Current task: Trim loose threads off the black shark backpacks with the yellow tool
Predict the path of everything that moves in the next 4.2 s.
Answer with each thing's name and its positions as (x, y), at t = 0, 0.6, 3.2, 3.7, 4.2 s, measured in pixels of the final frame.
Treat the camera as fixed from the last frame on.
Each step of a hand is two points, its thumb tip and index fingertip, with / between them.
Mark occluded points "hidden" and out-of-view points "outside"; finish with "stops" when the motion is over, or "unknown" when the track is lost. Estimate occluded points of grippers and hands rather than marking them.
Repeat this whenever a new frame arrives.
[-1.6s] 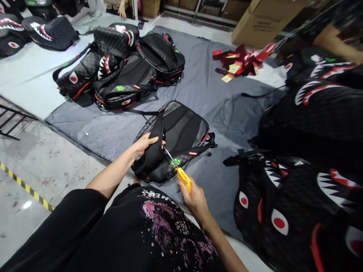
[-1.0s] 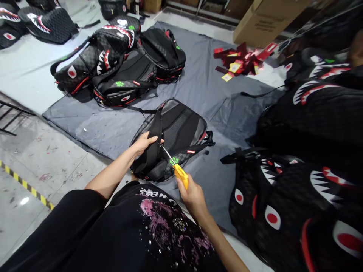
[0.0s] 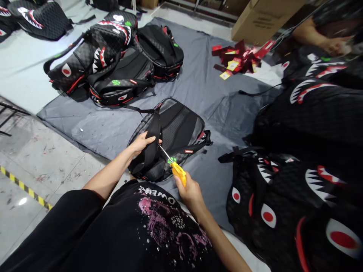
black shark backpack: (169, 138) (169, 138) (161, 143) stops
yellow air gun with metal nozzle: (179, 173) (174, 176) (99, 157) (97, 158) (88, 152)
right hand: (176, 177)/(176, 174) (169, 179)/(169, 170) (90, 157)/(93, 155) (92, 159)/(92, 155) (86, 158)/(83, 154)

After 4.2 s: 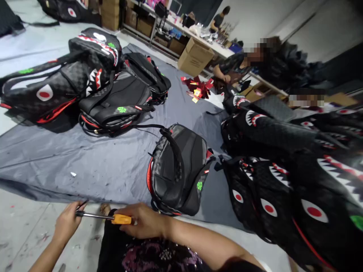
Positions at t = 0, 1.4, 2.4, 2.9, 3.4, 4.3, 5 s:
black shark backpack: (179, 171) (183, 160) (199, 163) (199, 162) stops
yellow air gun with metal nozzle: (121, 219) outside stops
small black thread snips: (82, 206) (217, 183) (219, 174) (210, 176) (212, 170) (207, 169) (210, 168)
left hand: (89, 191)/(89, 189) (180, 165)/(179, 160) (209, 169)/(194, 161) (209, 167)/(195, 161) (212, 170)/(198, 163) stops
right hand: (119, 230)/(110, 225) (219, 183)/(207, 180) (224, 182)/(216, 173) (217, 179)/(208, 170) (214, 174)/(208, 169) (209, 170)/(202, 168) (211, 170)/(205, 169)

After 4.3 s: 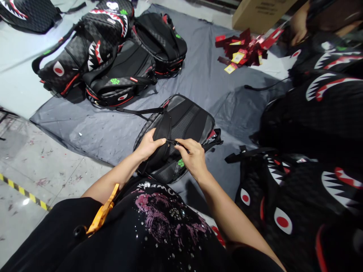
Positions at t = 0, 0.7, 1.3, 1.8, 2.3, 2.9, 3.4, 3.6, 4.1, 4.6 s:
black shark backpack: (176, 134) (176, 136) (174, 134) (174, 134) (175, 134) (174, 134) (174, 133) (175, 135) (174, 130) (171, 122)
small black thread snips: (176, 143) (179, 142) (179, 138) (174, 137) (175, 144) (174, 144) (179, 134) (176, 129) (165, 145) (176, 120)
left hand: (170, 139)/(164, 134) (169, 140)/(162, 135) (169, 141)/(164, 136) (168, 140)/(164, 135) (168, 141)/(164, 135) (168, 142)/(164, 136) (171, 143)/(165, 136) (162, 130)/(163, 136) (166, 125)/(161, 129) (167, 120)/(164, 126)
right hand: (176, 144)/(173, 142) (177, 144)/(175, 143) (167, 141)/(171, 141) (173, 140)/(172, 142) (173, 145)/(173, 143) (172, 145)/(174, 144) (174, 137)/(175, 139) (167, 132)/(171, 138) (158, 144)/(159, 148) (168, 122)/(168, 123)

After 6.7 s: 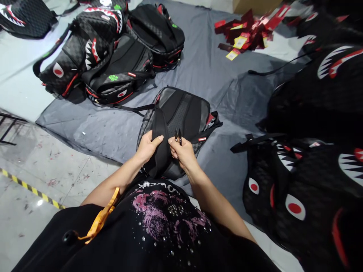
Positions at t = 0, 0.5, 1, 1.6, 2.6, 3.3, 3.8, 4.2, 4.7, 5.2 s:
black shark backpack: (175, 128) (174, 128) (170, 128) (150, 135) (150, 135) (171, 137) (170, 132) (161, 124) (167, 122) (168, 124)
yellow air gun with metal nozzle: (101, 219) (101, 219) (101, 219) (101, 219) (101, 219) (196, 161) (211, 188) (185, 195) (167, 202) (160, 201)
small black thread snips: (179, 137) (178, 134) (177, 138) (116, 165) hidden hidden hidden hidden hidden hidden
left hand: (167, 137)/(163, 135) (167, 136)/(164, 134) (156, 132)/(156, 130) (75, 139)/(82, 138) (41, 99)/(47, 99) (165, 106)/(160, 114) (159, 128)/(165, 122) (157, 132)/(162, 128) (159, 144)/(170, 140) (160, 147)/(170, 143)
right hand: (167, 138)/(171, 142) (167, 136)/(172, 142) (180, 129)/(175, 133) (113, 168)/(116, 166) (27, 186)/(42, 166) (172, 168)/(176, 169) (196, 191)/(196, 183) (163, 186)/(168, 178) (146, 187)/(138, 194) (140, 189)/(144, 183)

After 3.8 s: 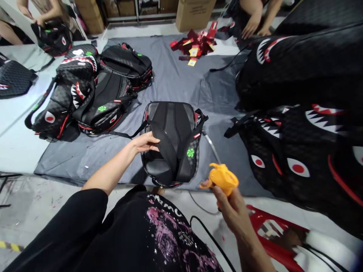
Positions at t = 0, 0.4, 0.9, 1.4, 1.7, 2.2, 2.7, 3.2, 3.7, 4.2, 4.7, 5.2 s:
black shark backpack: (170, 141) (159, 137) (163, 133) (164, 134) (164, 135) (165, 134) (165, 134) (163, 135) (164, 143) (158, 159) (149, 156) (151, 147)
yellow air gun with metal nozzle: (223, 179) (203, 195) (189, 210) (183, 211) (182, 209) (182, 211) (182, 209) (188, 221) (218, 211) (214, 181) (184, 150) (188, 142)
left hand: (158, 140)/(161, 134) (158, 144)/(160, 139) (164, 154)/(171, 148) (166, 157)/(172, 150) (166, 157)/(173, 149) (167, 158)/(174, 152) (166, 158)/(173, 152) (162, 155)/(170, 151) (161, 143)/(172, 144) (123, 129)/(140, 132) (128, 129)/(146, 133) (148, 144)/(141, 140)
right hand: (213, 186)/(209, 179) (182, 192)/(184, 183) (169, 199)/(162, 209) (163, 203)/(164, 196) (163, 202)/(164, 196) (164, 204)/(162, 198) (163, 202)/(164, 196) (169, 214)/(161, 213) (210, 215)/(195, 221) (233, 202)/(212, 205) (184, 159)/(197, 170) (182, 148)/(195, 158)

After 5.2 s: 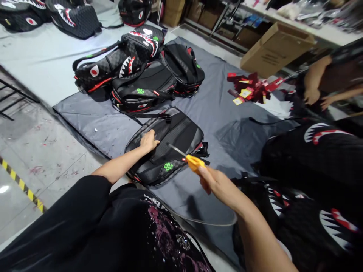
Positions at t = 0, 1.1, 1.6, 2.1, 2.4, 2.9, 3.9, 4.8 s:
black shark backpack: (166, 147) (167, 150) (168, 151) (168, 149) (168, 148) (169, 145) (172, 142) (170, 141)
yellow air gun with metal nozzle: (195, 163) (221, 198) (216, 183) (182, 206) (162, 185) (170, 185) (172, 193) (150, 194)
left hand: (161, 142)/(158, 135) (166, 158)/(167, 162) (177, 177)/(178, 165) unknown
right hand: (200, 165)/(203, 181) (221, 201)/(219, 215) (219, 187)/(215, 197) (184, 210)/(178, 213) (162, 191)/(162, 192) (165, 187)/(168, 191) (169, 198)/(169, 201) (147, 195)/(144, 200)

